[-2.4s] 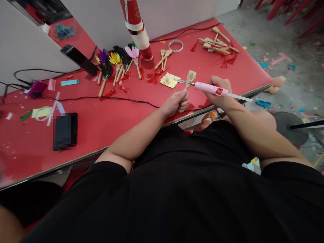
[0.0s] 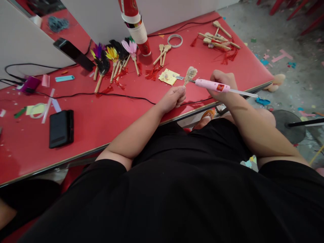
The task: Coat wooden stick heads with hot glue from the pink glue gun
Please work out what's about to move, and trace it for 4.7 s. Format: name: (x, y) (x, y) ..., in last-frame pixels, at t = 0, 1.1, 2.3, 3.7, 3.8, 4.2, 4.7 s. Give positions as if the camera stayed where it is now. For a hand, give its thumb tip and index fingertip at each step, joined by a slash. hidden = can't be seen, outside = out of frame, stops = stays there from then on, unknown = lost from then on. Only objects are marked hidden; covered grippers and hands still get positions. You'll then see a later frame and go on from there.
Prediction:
wooden stick with paddle head: (186, 81) (187, 82) (187, 83) (190, 89) (190, 88) stops
left hand: (190, 82)/(178, 93) (190, 85)/(177, 95) (189, 86)/(177, 96) (193, 93)/(178, 102) (192, 93)/(178, 101) (192, 91)/(179, 100) (193, 91)/(179, 97)

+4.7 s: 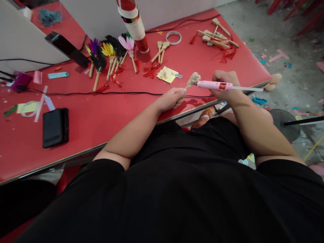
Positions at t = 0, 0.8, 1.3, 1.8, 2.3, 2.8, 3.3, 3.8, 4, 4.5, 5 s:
pink hot glue gun: (214, 85) (212, 82) (216, 82) (214, 81) (214, 80) (220, 78) (220, 78) (208, 79) (206, 82) stops
wooden stick with paddle head: (189, 84) (187, 81) (187, 81) (187, 82) (188, 82) (187, 82) (186, 82) (184, 80) stops
left hand: (192, 89)/(178, 95) (190, 86)/(176, 94) (189, 87)/(176, 94) (190, 86)/(176, 95) (189, 88)/(176, 96) (190, 87)/(176, 94) (189, 85)/(175, 94) (187, 81)/(175, 93) stops
right hand: (202, 87)/(213, 85) (204, 83)/(212, 83) (199, 85)/(214, 84) (202, 85)/(213, 83) (204, 82)/(215, 81) (200, 82)/(215, 80) (204, 82)/(221, 82) (203, 82)/(208, 79) (203, 83)/(209, 81) (204, 79)/(208, 80) (205, 74)/(208, 80)

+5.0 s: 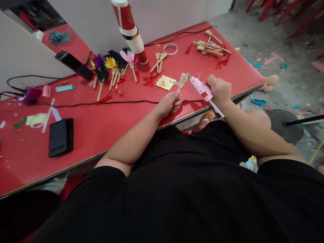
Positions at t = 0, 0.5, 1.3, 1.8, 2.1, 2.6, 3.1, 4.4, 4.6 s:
right hand: (201, 80)/(204, 85) (201, 81)/(204, 86) (202, 81)/(205, 85) (203, 81)/(203, 84) (202, 82)/(203, 84) (202, 83)/(204, 85) (202, 82)/(204, 85) (205, 86)/(205, 88) (205, 87)/(205, 88)

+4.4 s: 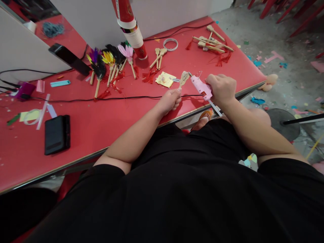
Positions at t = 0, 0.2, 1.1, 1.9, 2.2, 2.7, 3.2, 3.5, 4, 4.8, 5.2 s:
pink hot glue gun: (201, 87) (201, 86) (200, 87) (200, 86) (201, 86) (204, 82) (199, 86) (195, 87) (193, 90) (206, 82) (202, 83)
right hand: (206, 84)/(206, 86) (206, 84)/(206, 86) (203, 85)/(203, 87) (205, 81)/(204, 82) (205, 81)/(204, 83) (206, 79)/(204, 81) (204, 84)/(204, 84) (202, 92)/(200, 86) (204, 95)/(201, 91) (194, 89)/(201, 89) (189, 88)/(201, 86)

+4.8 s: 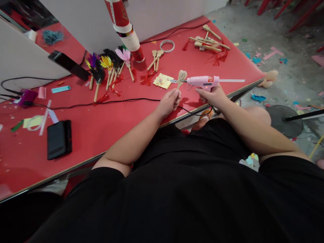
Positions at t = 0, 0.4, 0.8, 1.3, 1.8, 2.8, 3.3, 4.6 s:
left hand: (183, 87)/(177, 97) (181, 86)/(175, 96) (181, 86)/(174, 97) (181, 87)/(174, 97) (183, 87)/(176, 97) (180, 87)/(174, 98) (181, 88)/(172, 97) (180, 87)/(171, 96)
right hand: (192, 89)/(199, 89) (186, 88)/(198, 86) (188, 84)/(200, 85) (187, 83)/(195, 83) unknown

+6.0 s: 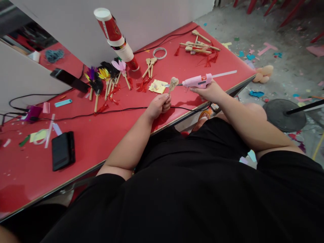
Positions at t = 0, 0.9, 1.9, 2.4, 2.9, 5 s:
pink hot glue gun: (197, 81) (188, 90) (189, 87) (191, 82) (190, 89) hidden
right hand: (185, 90)/(193, 86) (179, 92)/(189, 95) (179, 95)/(189, 92) (185, 93)/(185, 89) (180, 96)/(185, 96) unknown

